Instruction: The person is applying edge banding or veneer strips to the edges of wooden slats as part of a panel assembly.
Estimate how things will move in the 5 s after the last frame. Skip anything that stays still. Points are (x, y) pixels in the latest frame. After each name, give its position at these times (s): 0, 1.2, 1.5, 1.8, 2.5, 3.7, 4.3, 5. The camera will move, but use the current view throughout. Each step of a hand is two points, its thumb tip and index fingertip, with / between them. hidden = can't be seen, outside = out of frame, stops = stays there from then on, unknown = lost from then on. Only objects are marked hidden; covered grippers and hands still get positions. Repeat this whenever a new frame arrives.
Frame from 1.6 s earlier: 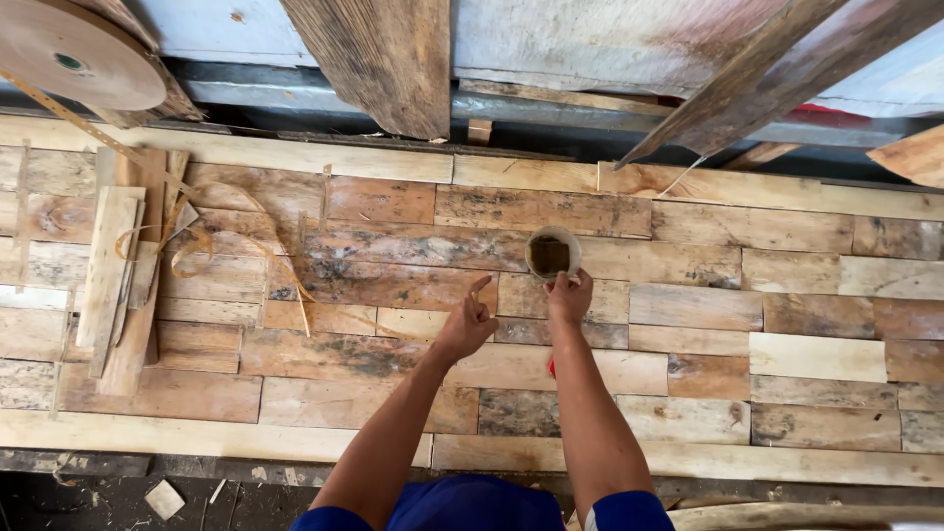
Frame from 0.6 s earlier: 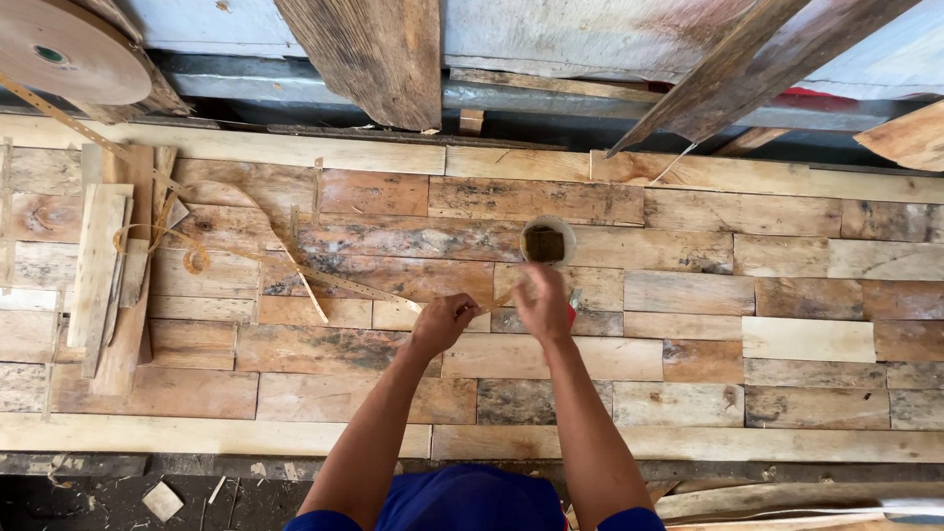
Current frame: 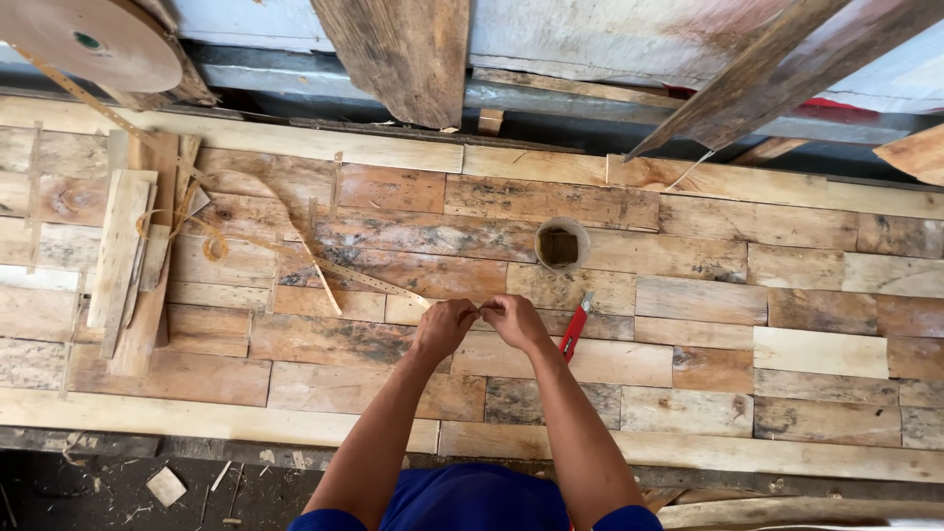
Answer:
short piece of veneer tape: hidden (499, 293) (504, 294) (503, 294) (511, 289) (570, 248) (579, 241) (575, 242)
left hand: (476, 314)/(473, 314) (503, 295)/(505, 292) (518, 301)/(515, 290) (519, 295)/(520, 285) (521, 288)/(521, 289) (555, 256)/(552, 260) stops
right hand: (483, 312)/(482, 309) (512, 279)/(503, 283) (521, 279)/(514, 288) (522, 278)/(508, 281) (533, 270)/(519, 254) (589, 239)/(591, 239) (562, 243)/(588, 247) (560, 244)/(591, 252)

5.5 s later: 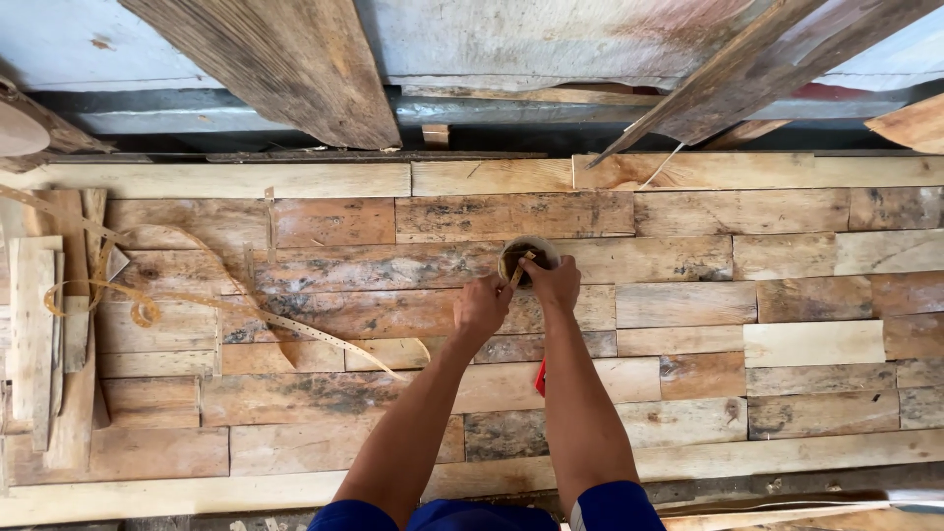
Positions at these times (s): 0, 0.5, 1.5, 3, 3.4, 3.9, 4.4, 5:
short piece of veneer tape: (518, 273) (506, 286) (498, 289) (435, 244) (434, 247) (432, 248) (431, 249) (428, 229)
left hand: (512, 287)/(506, 296) (493, 306)/(490, 315) (485, 311)/(487, 322) (416, 231)/(396, 198) stops
right hand: (521, 260)/(554, 264) (530, 252)/(552, 264) (505, 271)/(513, 275) (435, 223)/(443, 221) (434, 225)/(441, 224) (432, 228)/(439, 225) (431, 228)/(437, 225) (426, 211)/(432, 205)

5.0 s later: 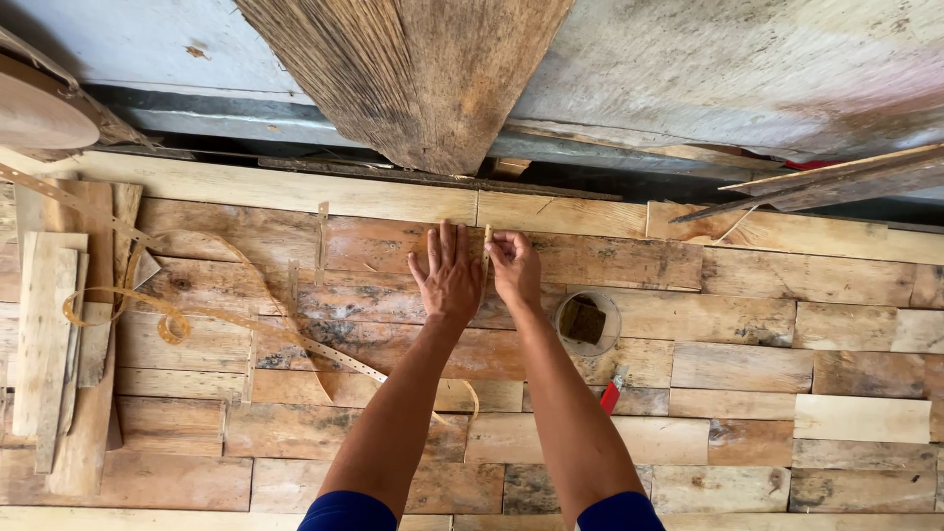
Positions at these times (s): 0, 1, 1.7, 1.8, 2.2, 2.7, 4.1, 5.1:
short piece of veneer tape: (485, 263) (480, 228) (480, 225) (477, 226) (485, 229) (488, 229) stops
left hand: (476, 258)/(459, 224) (470, 257)/(461, 223) (471, 258)/(460, 223) (471, 257)/(461, 224) (470, 259)/(460, 223) (471, 259)/(462, 223) (478, 255)/(475, 217) (463, 238)/(479, 191)
right hand: (486, 244)/(493, 238) (481, 205)/(495, 206) (481, 204)/(492, 206) (480, 204)/(490, 205) (484, 204)/(493, 206) (483, 199)/(491, 206) (479, 198)/(495, 212) (495, 184)/(503, 207)

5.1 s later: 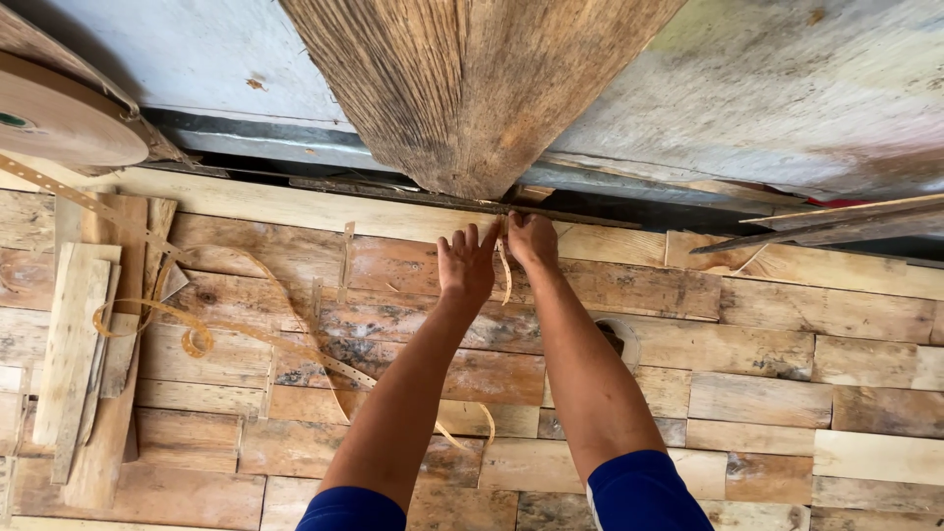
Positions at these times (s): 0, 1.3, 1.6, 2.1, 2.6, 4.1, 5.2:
left hand: (478, 265)/(494, 219) (474, 264)/(494, 218) (476, 260)/(495, 218) (469, 259)/(485, 211) (475, 255)/(490, 213) (471, 255)/(489, 211) (493, 278)/(485, 302)
right hand: (510, 212)/(517, 234) (497, 276)/(506, 278) (510, 234)/(520, 236) (497, 218)/(523, 237) (496, 234)/(526, 239) (494, 255)/(523, 234) (489, 254)/(518, 232)

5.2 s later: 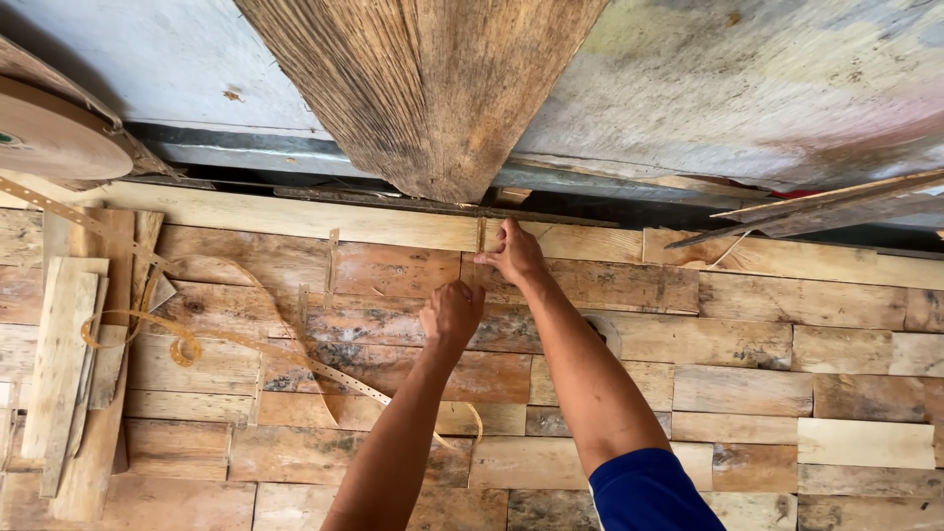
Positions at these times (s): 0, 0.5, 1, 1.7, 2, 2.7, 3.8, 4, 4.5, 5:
short piece of veneer tape: (476, 263) (476, 264) (477, 264) (479, 265) (478, 269) (479, 278) (465, 267) (464, 270) (437, 313) (464, 368)
left hand: (478, 284)/(471, 307) (478, 288)/(474, 302) (484, 288)/(481, 301) (483, 293)/(478, 294) (474, 291)/(468, 282) (473, 294)/(469, 292) (464, 274)/(463, 282) (464, 280)/(459, 286) (453, 306)/(451, 303) (462, 375)/(461, 371)
right hand: (473, 261)/(500, 239) (470, 269)/(500, 237) (470, 269)/(500, 234) (473, 270)/(501, 236) (477, 252)/(502, 236) (477, 248)/(505, 239) (477, 228)/(505, 243) (479, 226)/(505, 243) (480, 251)/(492, 249) (470, 361)/(469, 361)

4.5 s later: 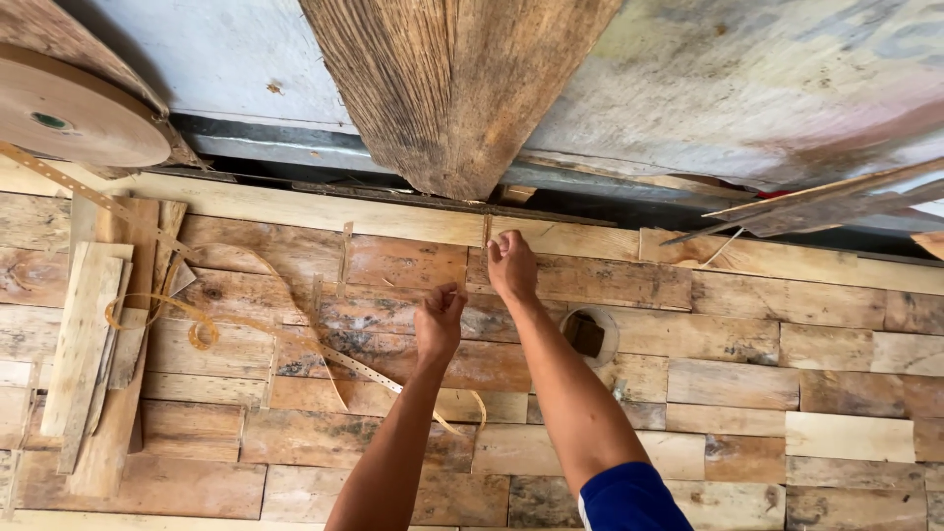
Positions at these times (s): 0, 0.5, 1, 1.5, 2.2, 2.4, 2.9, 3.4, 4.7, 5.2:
short piece of veneer tape: (447, 298) (472, 352) (501, 369) (542, 375) (583, 348) (584, 343) (586, 343) (587, 343) (583, 330) (573, 333)
left hand: (463, 291)/(460, 289) (471, 357)/(469, 354) (489, 384)/(490, 380) (529, 380)/(526, 378) (568, 345)/(566, 338) (569, 342)/(567, 336) (564, 347)/(560, 343) (561, 348)/(558, 352) (568, 346)/(552, 344) (574, 348)/(554, 347)
right hand: (489, 241)/(500, 239) (478, 345)/(477, 345) (507, 370)/(507, 370) (553, 375)/(554, 374) (596, 352)/(595, 352) (593, 347)/(598, 347) (594, 347)/(599, 345) (595, 343)/(600, 341) (572, 332)/(602, 323) (571, 331)/(607, 323)

